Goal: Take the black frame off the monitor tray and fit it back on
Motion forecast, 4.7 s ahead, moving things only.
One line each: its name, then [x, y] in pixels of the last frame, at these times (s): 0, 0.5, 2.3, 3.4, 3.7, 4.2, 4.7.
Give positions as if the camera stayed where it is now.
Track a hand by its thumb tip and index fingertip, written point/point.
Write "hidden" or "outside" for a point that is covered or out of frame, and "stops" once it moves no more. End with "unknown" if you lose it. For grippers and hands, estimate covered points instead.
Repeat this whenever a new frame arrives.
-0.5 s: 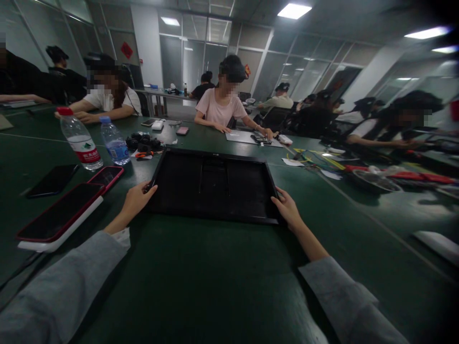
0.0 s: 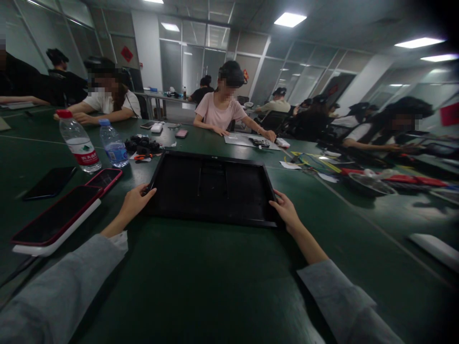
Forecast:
black rectangular monitor frame: [212, 185] [216, 190] [327, 192] [308, 169] [263, 163] [205, 186] [200, 192]
black plastic monitor tray: [212, 188] [216, 192] [327, 196] [334, 206] stops
left hand: [155, 189]/[152, 186] [157, 190]/[152, 187] [151, 187]/[153, 184] [149, 186]/[150, 182] [152, 185]/[146, 174] [146, 189]/[144, 186] [145, 192]/[141, 191]
right hand: [268, 200]/[270, 189] [270, 198]/[273, 186] [356, 238]/[399, 245] [325, 207]/[360, 194] [312, 201]/[342, 186] [258, 196]/[262, 186] [253, 198]/[251, 189]

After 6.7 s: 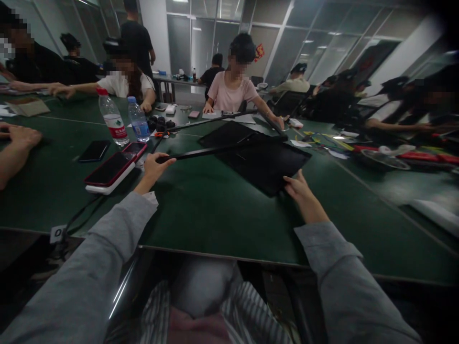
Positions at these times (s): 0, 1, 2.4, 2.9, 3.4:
black rectangular monitor frame: [212, 135] [217, 157] [215, 158] [218, 167] [226, 163]
black plastic monitor tray: [257, 156] [218, 160] [215, 160] [218, 169] [226, 165]
left hand: [174, 160]/[168, 158] [186, 178]/[181, 174] [166, 161]/[160, 160] [165, 163]/[160, 160] [156, 156]/[155, 154]
right hand: [280, 175]/[295, 159] [272, 171]/[275, 159] [273, 170]/[277, 155] [270, 177]/[269, 168] [281, 171]/[285, 161]

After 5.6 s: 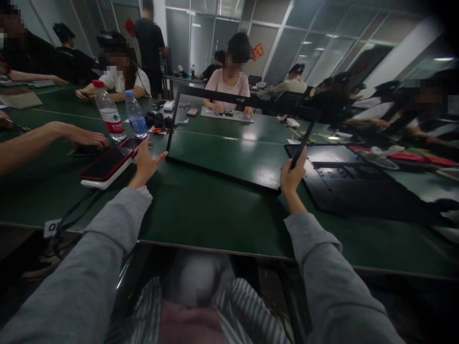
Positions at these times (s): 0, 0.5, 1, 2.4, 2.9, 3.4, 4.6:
black rectangular monitor frame: hidden [213, 153] [211, 160] [212, 163] [215, 150] [216, 127] [222, 152]
black plastic monitor tray: [348, 180] [348, 180] [348, 180] hidden hidden [271, 157] [222, 155]
left hand: [168, 152]/[151, 135] [159, 154]/[159, 146] [161, 161]/[161, 155] [180, 176]/[171, 172] [174, 166]/[166, 164] [172, 156]/[165, 156] [186, 169]/[181, 166]

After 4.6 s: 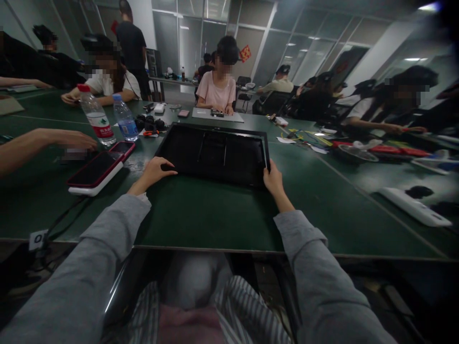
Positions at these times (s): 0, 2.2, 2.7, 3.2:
left hand: [178, 172]/[173, 169] [155, 161]/[154, 156] [156, 161]/[154, 155] [153, 158]/[150, 160]

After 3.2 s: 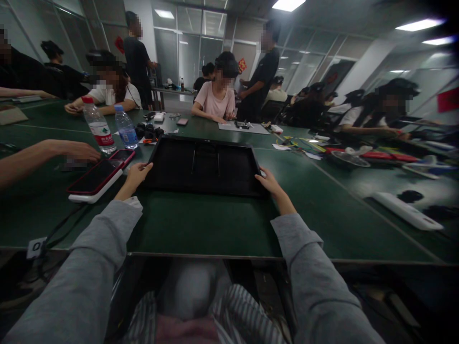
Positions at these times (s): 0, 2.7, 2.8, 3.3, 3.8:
black rectangular monitor frame: [205, 165] hidden [225, 142] [204, 163] [201, 171]
black plastic monitor tray: [205, 167] [324, 179] stops
left hand: [152, 165]/[150, 167] [149, 159]/[142, 155] [150, 158]/[145, 156] [153, 168]/[151, 170] [160, 173]/[156, 170]

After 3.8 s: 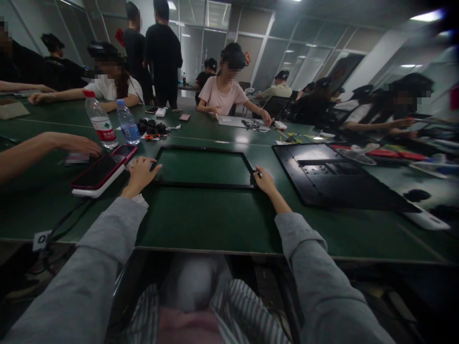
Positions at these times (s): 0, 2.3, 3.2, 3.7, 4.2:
black rectangular monitor frame: [204, 167] [214, 127] [213, 157] [210, 157] [207, 159]
black plastic monitor tray: [331, 176] [224, 162] [213, 160] [210, 159] [207, 161]
left hand: [162, 168]/[158, 165] [164, 162]/[156, 163] [178, 178]/[171, 173] [177, 173]/[171, 171] [156, 161]/[153, 159]
right hand: [254, 173]/[254, 166] [266, 171]/[268, 161] [264, 168]/[264, 161] [259, 168]/[260, 162] [258, 173]/[259, 163]

